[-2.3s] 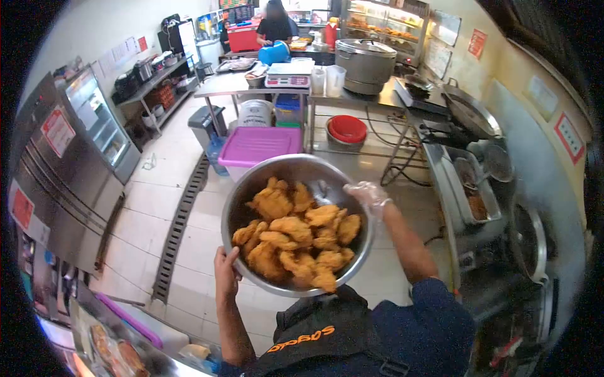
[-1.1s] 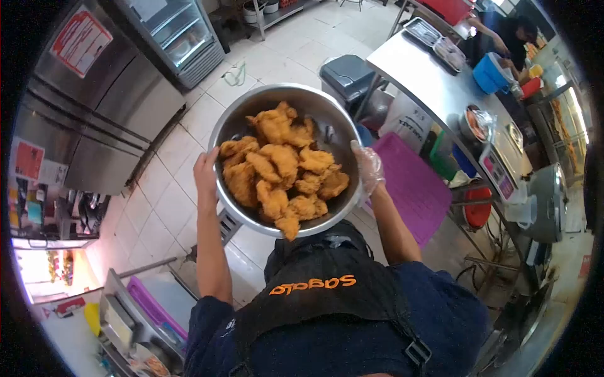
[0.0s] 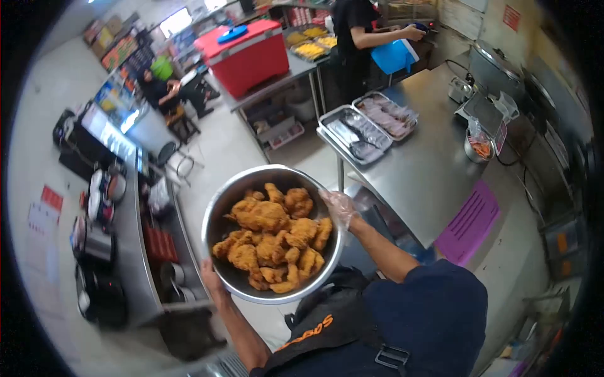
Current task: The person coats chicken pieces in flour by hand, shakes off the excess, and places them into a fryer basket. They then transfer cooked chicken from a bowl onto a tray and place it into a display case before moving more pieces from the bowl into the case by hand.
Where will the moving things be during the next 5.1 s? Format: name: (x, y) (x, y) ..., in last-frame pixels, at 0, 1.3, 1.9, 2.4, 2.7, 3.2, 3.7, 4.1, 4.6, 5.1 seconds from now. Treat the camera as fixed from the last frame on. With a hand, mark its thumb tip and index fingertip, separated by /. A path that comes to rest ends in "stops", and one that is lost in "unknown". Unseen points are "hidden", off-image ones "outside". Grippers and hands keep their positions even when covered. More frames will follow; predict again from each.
large steel bowl of fried chicken: (274, 234) (277, 38) (335, 15) (361, 9) (376, 10) (409, 33) (443, 65) (456, 81) (455, 76) (455, 76)
left hand: (206, 255)/(215, 258) (261, 34)/(259, 35) (317, 9)/(318, 11) (344, 1)/(344, 2) (361, 6)/(359, 7) (395, 30)/(393, 30) (432, 60)/(428, 59) (447, 74)/(444, 75) (438, 79)/(438, 82) (420, 75)/(421, 79)
right hand: (323, 195)/(325, 197) (316, 59)/(317, 68) (365, 36)/(366, 42) (388, 28)/(386, 30) (399, 27)/(401, 31) (428, 52)/(431, 56) (455, 83)/(456, 90) (465, 105)/(465, 112) (462, 89)/(464, 93) (450, 69)/(452, 72)

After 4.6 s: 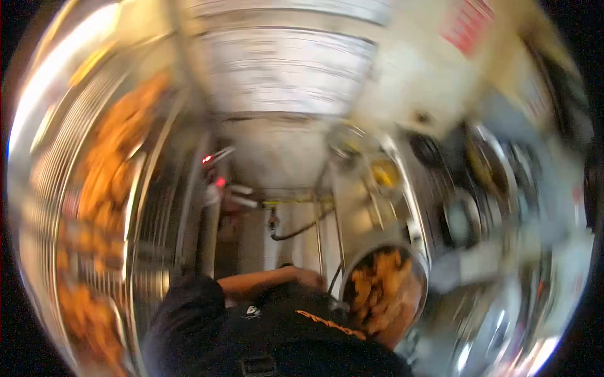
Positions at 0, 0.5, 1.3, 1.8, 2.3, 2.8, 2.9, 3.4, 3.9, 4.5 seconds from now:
sliding glass door: (104, 320) (104, 320) (90, 333) (104, 351) (100, 311) (95, 233) (85, 258) (76, 244) stops
left hand: (316, 291)/(317, 289) (280, 333)/(284, 321) outside outside outside outside outside outside outside outside/(171, 376)
right hand: (398, 289)/(404, 290) (328, 233)/(333, 224) outside unknown

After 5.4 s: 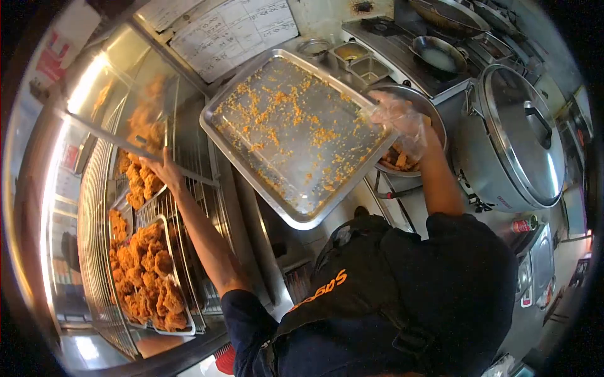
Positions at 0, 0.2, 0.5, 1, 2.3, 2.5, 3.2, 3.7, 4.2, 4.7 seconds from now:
sliding glass door: (142, 104) (143, 105) (138, 122) (131, 139) stops
metal tray with crumbs: (297, 137) (294, 131) (299, 127) (301, 119) (308, 133) (308, 132) (307, 131) (307, 132) stops
large fried chicken fillets: hidden hidden (387, 110) (387, 110) (357, 102) (354, 102) (359, 64) (305, 117) (313, 115) (313, 113)
stack of fried chicken fillets: hidden hidden (412, 131) (412, 131) (412, 131) (412, 131) (412, 131) (412, 131) (404, 124) (394, 105)
left hand: (165, 146)/(140, 151) (152, 143)/(138, 151) (146, 141)/(132, 160) (261, 156)/(261, 147) (275, 166)/(276, 154) (276, 165)/(277, 153) stops
right hand: (374, 111)/(370, 95) (352, 130)/(353, 114) (346, 137)/(347, 131) (343, 139)/(347, 132) (365, 111)/(361, 101) (353, 109)/(357, 104) (370, 73)/(362, 67) (305, 122)/(307, 113) (396, 97)/(397, 101) (388, 98)/(401, 99)

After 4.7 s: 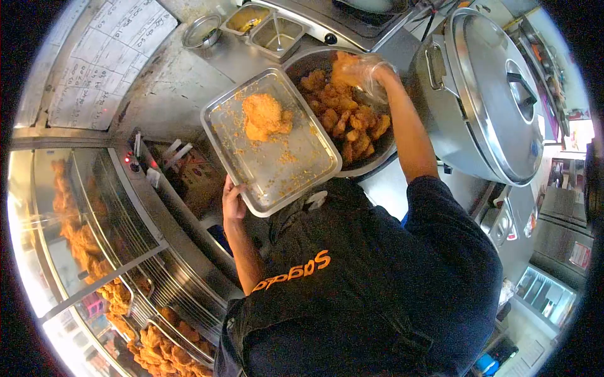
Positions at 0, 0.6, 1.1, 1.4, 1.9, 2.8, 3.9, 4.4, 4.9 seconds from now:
metal tray with crumbs: (271, 141) (270, 140) (274, 141) (271, 140) (231, 235) (133, 336) (125, 375) stops
large fried chicken fillets: (265, 117) (264, 117) (262, 121) (254, 117) outside outside outside stops
stack of fried chicken fillets: (346, 71) (329, 69) (282, 145) (286, 142) (237, 219) (115, 353) (118, 375) stops
left hand: (244, 187)/(240, 166) (245, 187)/(241, 167) (249, 188)/(246, 165) (250, 195)/(245, 173) (264, 310)/(212, 257) outside (280, 321)/(278, 317) (298, 305)/(298, 298) (307, 308)/(307, 303)
right hand: (348, 74)/(361, 70) (322, 71)/(338, 68) (290, 129)/(287, 132) (329, 125)/(336, 122) (319, 77)/(305, 84) (108, 357)/(97, 339) (150, 349)/(140, 350) (299, 219)/(309, 217) (281, 249)/(290, 246)

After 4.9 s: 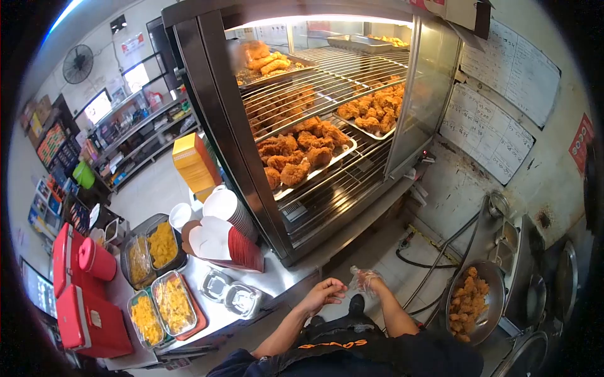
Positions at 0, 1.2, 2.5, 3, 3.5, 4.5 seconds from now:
left hand: (339, 286)/(342, 287) (339, 273)/(342, 274) (356, 271)/(357, 272) (355, 274)/(358, 275) (364, 271)/(360, 279) (412, 250)/(410, 246)
right hand: (358, 271)/(356, 278) (349, 266)/(350, 274) (357, 277)/(357, 278) (359, 278)/(356, 277) (364, 250)/(360, 256) (430, 209)/(417, 207)

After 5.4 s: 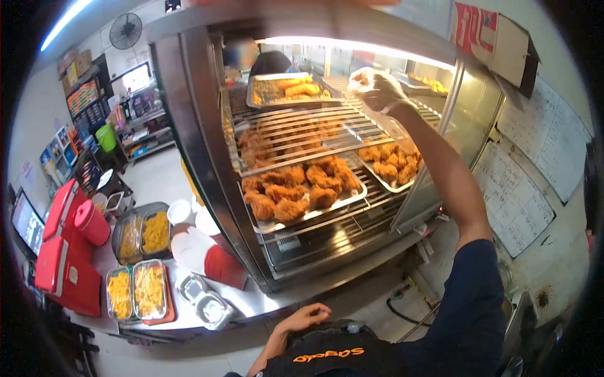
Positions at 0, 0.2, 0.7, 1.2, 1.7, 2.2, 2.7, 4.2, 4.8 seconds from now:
metal tray with crumbs: (293, 91) (289, 90) (294, 91) (292, 125) (299, 129) (299, 129) (299, 129) hidden hidden
stack of fried chicken fillets: (300, 89) (300, 89) (299, 88) (302, 109) (278, 92) (259, 92) (340, 153) hidden hidden
left hand: (327, 315)/(330, 312) (310, 315)/(315, 312) (289, 315)/(295, 315) (297, 311)/(302, 310) (296, 311)/(301, 311) (292, 310)/(296, 311) (366, 322)/(373, 311) (431, 357)/(432, 354) (425, 363)/(423, 362)
right hand: (355, 86)/(358, 82) (337, 88)/(333, 86) (338, 92)/(341, 96) (352, 122)/(358, 97) (284, 105)/(265, 100) (271, 93)/(264, 78) (475, 255)/(476, 228) outside (445, 373)/outside

